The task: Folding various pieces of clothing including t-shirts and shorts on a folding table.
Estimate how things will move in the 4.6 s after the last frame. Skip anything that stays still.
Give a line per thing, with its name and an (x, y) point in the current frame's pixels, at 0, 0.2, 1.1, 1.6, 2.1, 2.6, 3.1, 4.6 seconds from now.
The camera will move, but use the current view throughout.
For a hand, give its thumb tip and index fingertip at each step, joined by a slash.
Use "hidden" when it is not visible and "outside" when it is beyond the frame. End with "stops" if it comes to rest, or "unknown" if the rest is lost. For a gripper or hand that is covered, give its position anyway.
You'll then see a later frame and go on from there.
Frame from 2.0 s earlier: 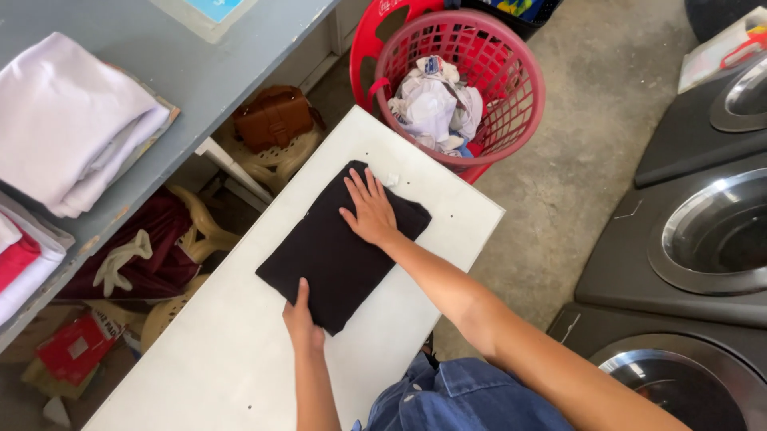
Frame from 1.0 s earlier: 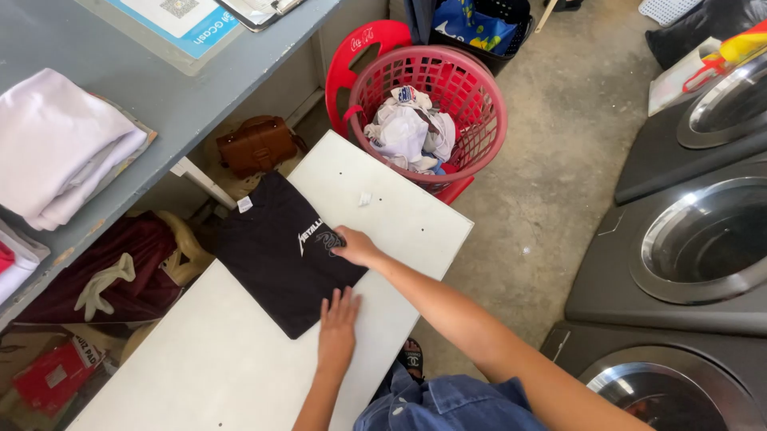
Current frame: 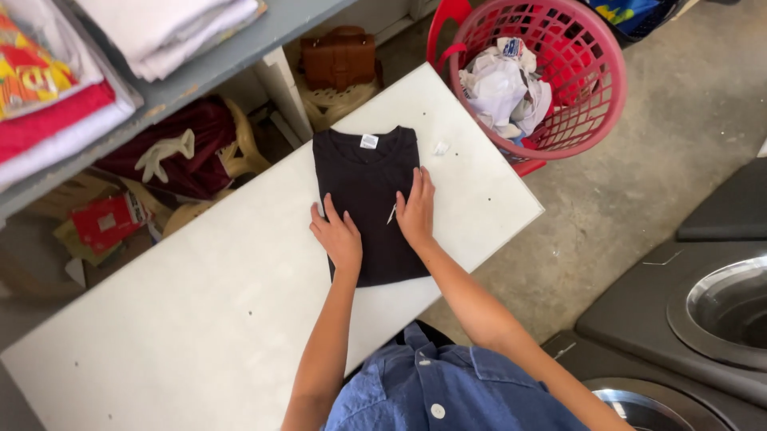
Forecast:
black Metallica t-shirt: (374, 208) (374, 222) hidden outside outside hidden hidden hidden
bunch of small white and grey garments: (506, 90) (506, 90) (506, 90) (506, 90) (506, 90) (506, 90) (506, 90) (477, 83)
left hand: (344, 215)/(327, 196) (348, 226)/(324, 224) unknown
right hand: (400, 193)/(416, 168) (393, 205)/(416, 186) unknown

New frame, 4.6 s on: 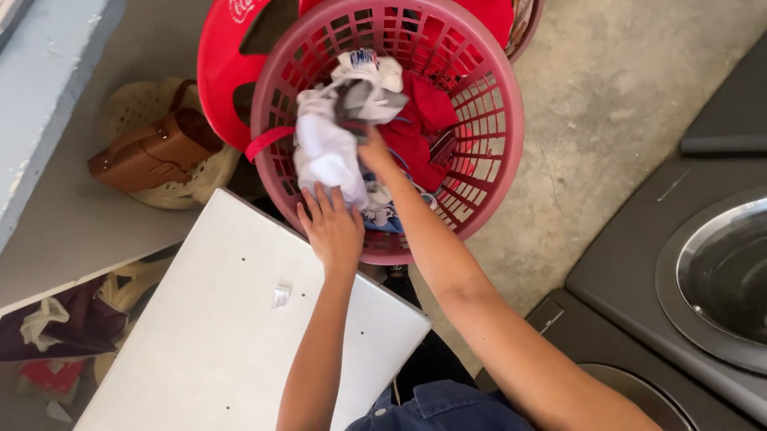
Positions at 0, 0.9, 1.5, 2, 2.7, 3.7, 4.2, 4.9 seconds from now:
red garment with straps: (419, 126) (417, 167) (442, 220) (479, 220) (417, 279) (325, 309) (349, 179) (365, 160)
bunch of small white and grey garments: (345, 129) (330, 232) stops
left hand: (355, 211)/(335, 188) (347, 217)/(328, 194) (440, 222)/(405, 182) (452, 218)/(429, 166) (371, 241)/(368, 213) (272, 330)/(288, 301) (334, 212)/(319, 197) (387, 243)/(361, 214)
right hand: (339, 147)/(352, 126) (391, 165)/(410, 167) (470, 201)/(450, 198) (474, 191)/(467, 168) (467, 303)/(455, 293) (392, 261)/(370, 246) (404, 217)/(426, 162) (379, 193)/(383, 167)

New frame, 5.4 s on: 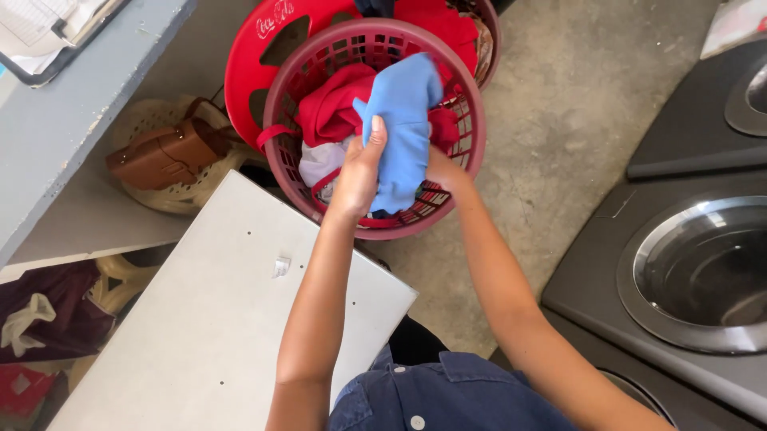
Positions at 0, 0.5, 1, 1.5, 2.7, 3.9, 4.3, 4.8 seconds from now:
light blue drawstring shorts: (399, 129) (459, 238) outside outside outside outside outside outside
left hand: (374, 116)/(391, 125) (398, 209)/(399, 202) (605, 399)/(596, 379) (553, 393)/(514, 361) (486, 324)/(457, 299) (559, 366)/(540, 356) (524, 412)/(499, 380) (483, 383)/(496, 343)
right hand: (408, 168)/(401, 126) (555, 148)/(546, 157) (619, 420)/outside outside/(650, 428) (697, 406)/(693, 405) (513, 367)/(543, 344) outside/(585, 410) (565, 411)/(576, 373)

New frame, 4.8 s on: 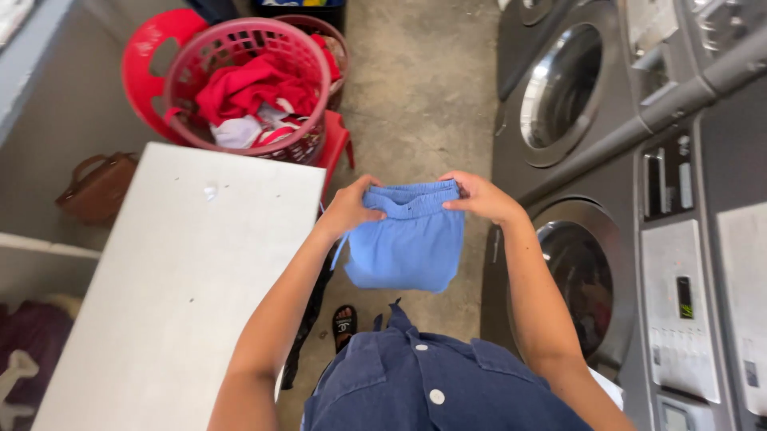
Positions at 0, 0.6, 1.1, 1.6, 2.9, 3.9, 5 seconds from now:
light blue drawstring shorts: (405, 237) (208, 145) (227, 250) (410, 200) (433, 224) (442, 218) (213, 226)
left hand: (384, 220)/(380, 188) (164, 190)/(142, 163) (288, 260)/(271, 230) (324, 227)/(319, 211) (346, 201)/(324, 191) (325, 194)/(335, 204) (114, 227)/(98, 216)
right hand: (442, 206)/(436, 178) (277, 175)/(265, 152) (288, 254)/(287, 229) (429, 187)/(434, 164) (476, 209)/(480, 190) (486, 203)/(493, 187) (254, 292)/(243, 291)

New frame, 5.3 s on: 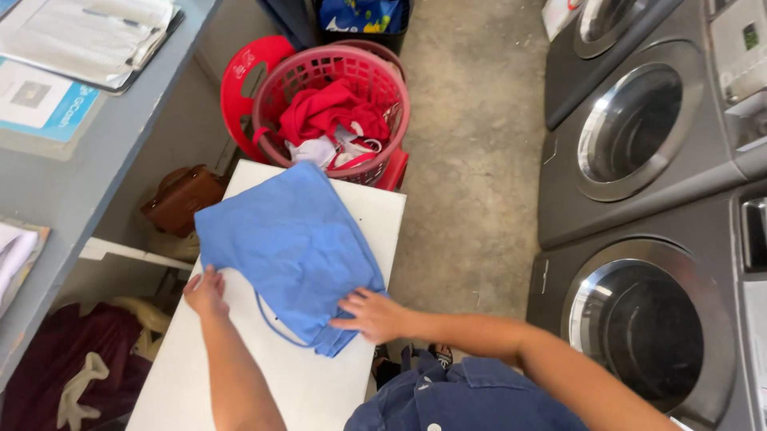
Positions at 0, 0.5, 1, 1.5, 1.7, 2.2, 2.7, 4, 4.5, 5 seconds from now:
light blue drawstring shorts: (294, 251) (304, 244) (318, 245) (323, 256) (326, 256) (332, 245) (329, 244) (331, 257) (335, 283) (345, 304)
left hand: (209, 265)/(198, 276) (231, 229)/(228, 235) (312, 219)/(289, 203) (328, 249)/(314, 225) (320, 268)/(322, 245) (298, 248)/(292, 249) (285, 249)/(270, 250) (306, 263)/(283, 253) (305, 295)/(275, 303) (300, 315)/(300, 327)
right hand: (358, 329)/(330, 323) (351, 307)/(338, 303) (365, 297)/(349, 289) (371, 311)/(350, 300) (343, 266)/(326, 255) (335, 214)/(359, 198) (340, 214)/(355, 189) (340, 243)/(333, 221) (350, 271)/(354, 235) (333, 285)/(344, 262)

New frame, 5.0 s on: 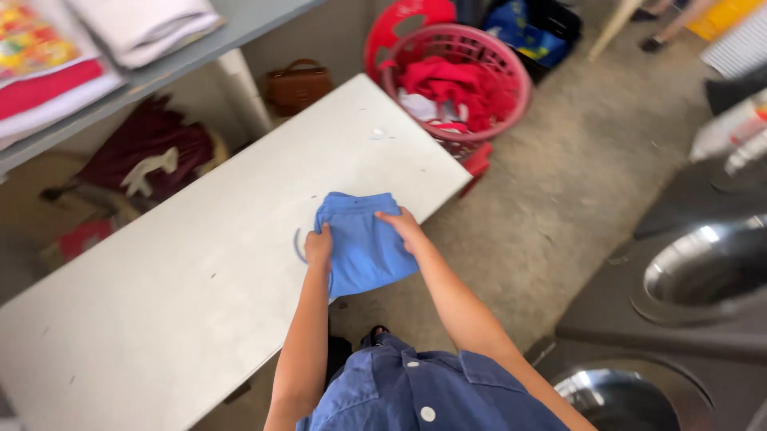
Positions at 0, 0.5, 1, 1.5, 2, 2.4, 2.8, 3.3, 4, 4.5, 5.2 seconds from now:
red garment with straps: (453, 86) (453, 86) (453, 86) (453, 86) (453, 86) (453, 86) (453, 86) (453, 86) (477, 104) (473, 111) (473, 111)
light blue drawstring shorts: (363, 243) (235, 163) (45, 19) (53, 58) (53, 58) (53, 58) hidden hidden hidden hidden hidden
bunch of small white and grey garments: (422, 108) (422, 108) (422, 108) (422, 108) (422, 108) (422, 108) (422, 108) (439, 113) (440, 106) (442, 135) (439, 146)
left hand: (327, 223)/(319, 235) (150, 164)/(148, 167) outside (125, 85)/(87, 55) (358, 208)/(351, 187) (380, 192)/(378, 171) (416, 141)/(413, 122) (424, 130)/(424, 130) (424, 129)/(423, 132) (421, 128)/(421, 131) (418, 127)/(417, 129)
right hand: (369, 212)/(386, 206) (253, 115)/(266, 97) outside (217, 102)/(225, 89) (362, 205)/(364, 188) (388, 191)/(383, 174) (425, 135)/(425, 126) (426, 122)/(420, 109) (468, 141)/(469, 149) (445, 164)/(444, 166) (403, 165)/(396, 157)

